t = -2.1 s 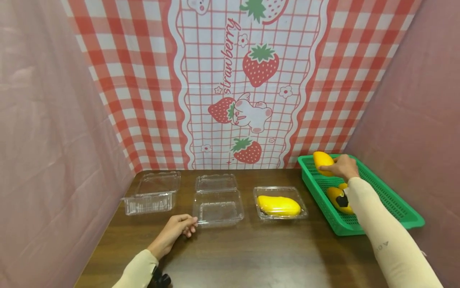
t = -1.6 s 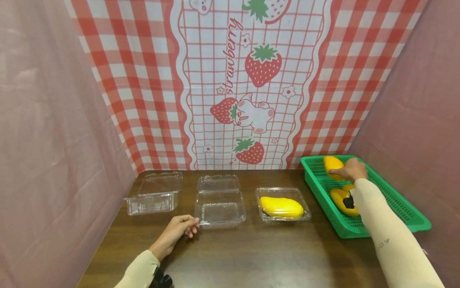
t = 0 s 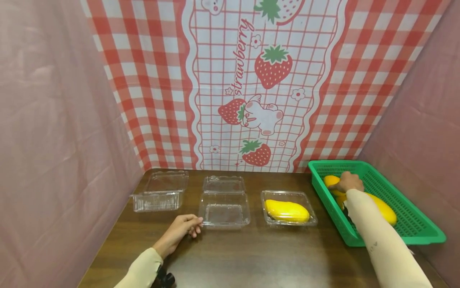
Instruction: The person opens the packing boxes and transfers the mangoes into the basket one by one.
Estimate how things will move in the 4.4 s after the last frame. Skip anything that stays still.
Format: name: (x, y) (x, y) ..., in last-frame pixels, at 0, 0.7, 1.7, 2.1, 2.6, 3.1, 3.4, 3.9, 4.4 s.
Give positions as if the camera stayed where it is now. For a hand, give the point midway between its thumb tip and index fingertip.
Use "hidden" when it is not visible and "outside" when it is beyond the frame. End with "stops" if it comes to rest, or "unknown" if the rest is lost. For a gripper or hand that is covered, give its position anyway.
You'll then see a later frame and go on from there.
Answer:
left hand: (208, 222) (208, 221) (218, 226) (235, 231) (254, 232) (268, 229) (272, 224) (275, 222) (274, 221)
right hand: (340, 186) (339, 191) (312, 190) (293, 203) (280, 217) (275, 221) stops

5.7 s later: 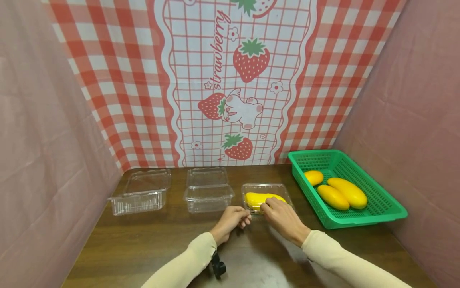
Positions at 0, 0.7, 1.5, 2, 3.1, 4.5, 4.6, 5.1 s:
right hand: (269, 210) (281, 211) (285, 187) (288, 168) (285, 172) (285, 181) stops

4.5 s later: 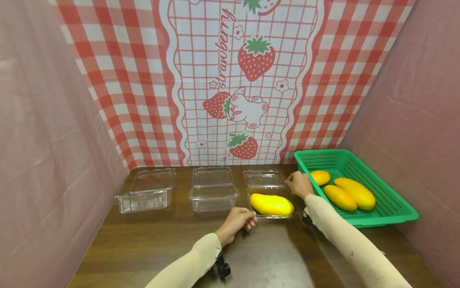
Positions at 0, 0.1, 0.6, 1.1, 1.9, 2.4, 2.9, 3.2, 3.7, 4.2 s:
long bright yellow mango: (272, 205) (272, 205) (272, 205) (272, 205) (270, 204) (270, 204) (273, 199) (275, 196) (279, 190) (285, 182)
right hand: (290, 181) (290, 181) (290, 182) (282, 192) (278, 203) (278, 204) (281, 200) (283, 197) (288, 191) (292, 185)

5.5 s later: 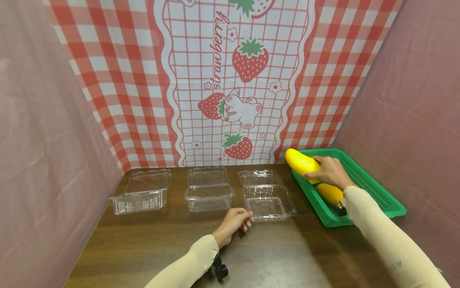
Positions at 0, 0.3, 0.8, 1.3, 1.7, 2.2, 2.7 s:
long bright yellow mango: (303, 165) (311, 162) (319, 167) (322, 177) (322, 183) (325, 192) hidden
right hand: (310, 166) (316, 165) (326, 171) (328, 182) (328, 191) (331, 196) unknown

